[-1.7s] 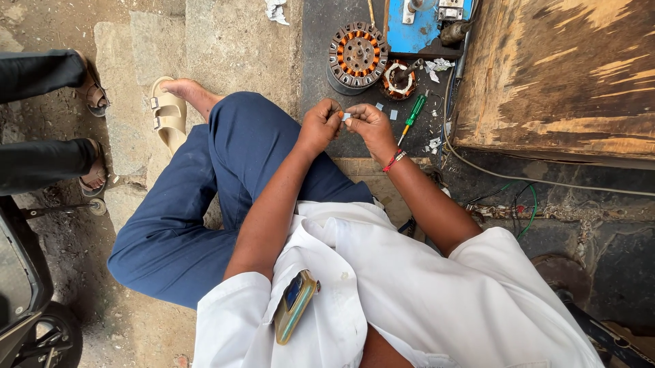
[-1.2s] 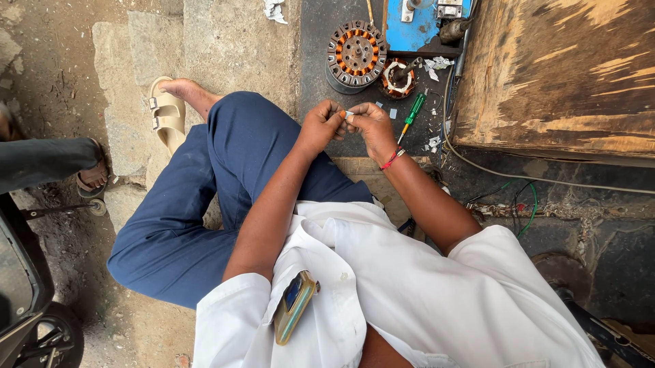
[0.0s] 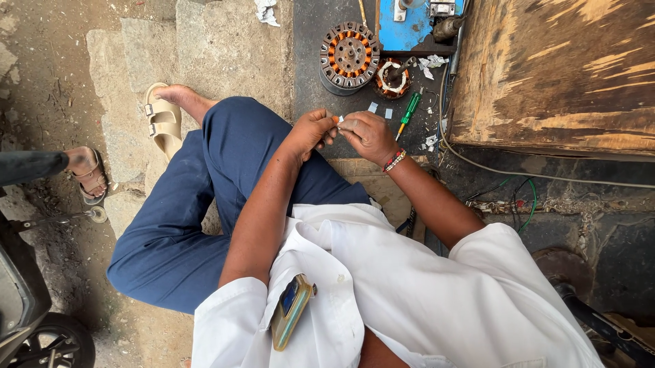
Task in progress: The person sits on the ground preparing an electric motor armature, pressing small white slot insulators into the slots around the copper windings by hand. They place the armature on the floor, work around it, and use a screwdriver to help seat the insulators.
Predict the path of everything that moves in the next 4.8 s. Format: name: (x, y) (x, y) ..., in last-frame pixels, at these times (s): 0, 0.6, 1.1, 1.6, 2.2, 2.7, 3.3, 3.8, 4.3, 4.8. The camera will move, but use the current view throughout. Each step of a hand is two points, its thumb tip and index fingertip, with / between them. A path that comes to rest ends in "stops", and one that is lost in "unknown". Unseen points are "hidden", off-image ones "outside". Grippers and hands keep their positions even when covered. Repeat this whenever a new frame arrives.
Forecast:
right hand: (342, 132)/(342, 125) (345, 130)/(348, 124) (341, 133)/(341, 129) (339, 130)/(343, 125) (340, 127)/(344, 124) (345, 129)/(344, 117) (348, 114)/(348, 112) (350, 118)/(348, 115) stops

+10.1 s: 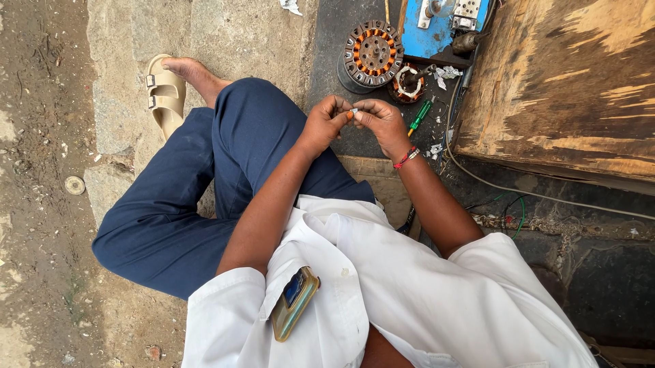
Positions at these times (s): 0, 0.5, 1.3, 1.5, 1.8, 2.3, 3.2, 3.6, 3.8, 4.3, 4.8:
small white slot insulator: (354, 110) (361, 91) (362, 64) (360, 64) hidden hidden hidden hidden hidden (357, 69) hidden
left hand: (352, 112)/(349, 110) (353, 106)/(349, 95) (354, 101)/(351, 95) (353, 101)/(352, 96) (353, 101)/(352, 96) (345, 97)/(345, 90) (329, 95)/(330, 91) (337, 102)/(337, 98) (339, 100)/(339, 94) (347, 89)/(347, 63) (346, 96)/(351, 70)
right hand: (358, 114)/(355, 106) (363, 94)/(362, 90) (363, 66)/(362, 61) (362, 69)/(361, 62) (363, 71)/(359, 62) (355, 71)/(356, 65) (343, 68)/(339, 66) (353, 70)/(349, 67) (355, 70)/(349, 63) (360, 72)/(356, 65) (361, 72)/(363, 70)

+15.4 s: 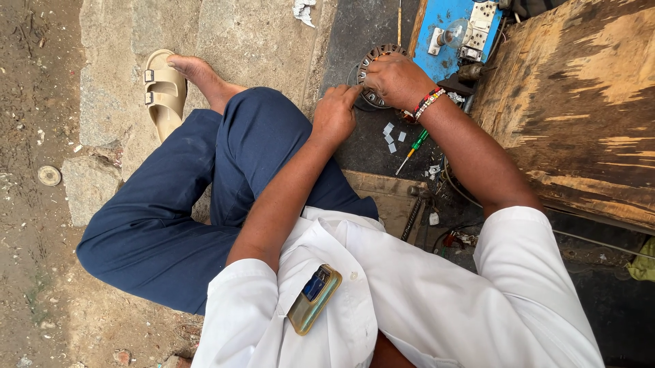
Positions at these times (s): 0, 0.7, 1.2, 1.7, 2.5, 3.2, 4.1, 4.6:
green-handled screwdriver: (412, 151) (412, 151) (412, 151) (412, 151) (412, 146) (418, 83) (386, 67) (385, 70)
left hand: (346, 105)/(359, 86) (348, 99)/(360, 87) (348, 105)/(357, 86) (346, 106)/(357, 87) (338, 102)/(339, 88) (349, 105)/(354, 90) (352, 116)/(362, 91) (353, 117)/(362, 91)
right hand: (376, 85)/(374, 86) (369, 89)/(376, 85) (370, 91)/(370, 87) (369, 91)/(368, 85) (400, 139)/(418, 139) (411, 81)/(415, 75) (377, 74)/(382, 68) (374, 77)/(381, 70)

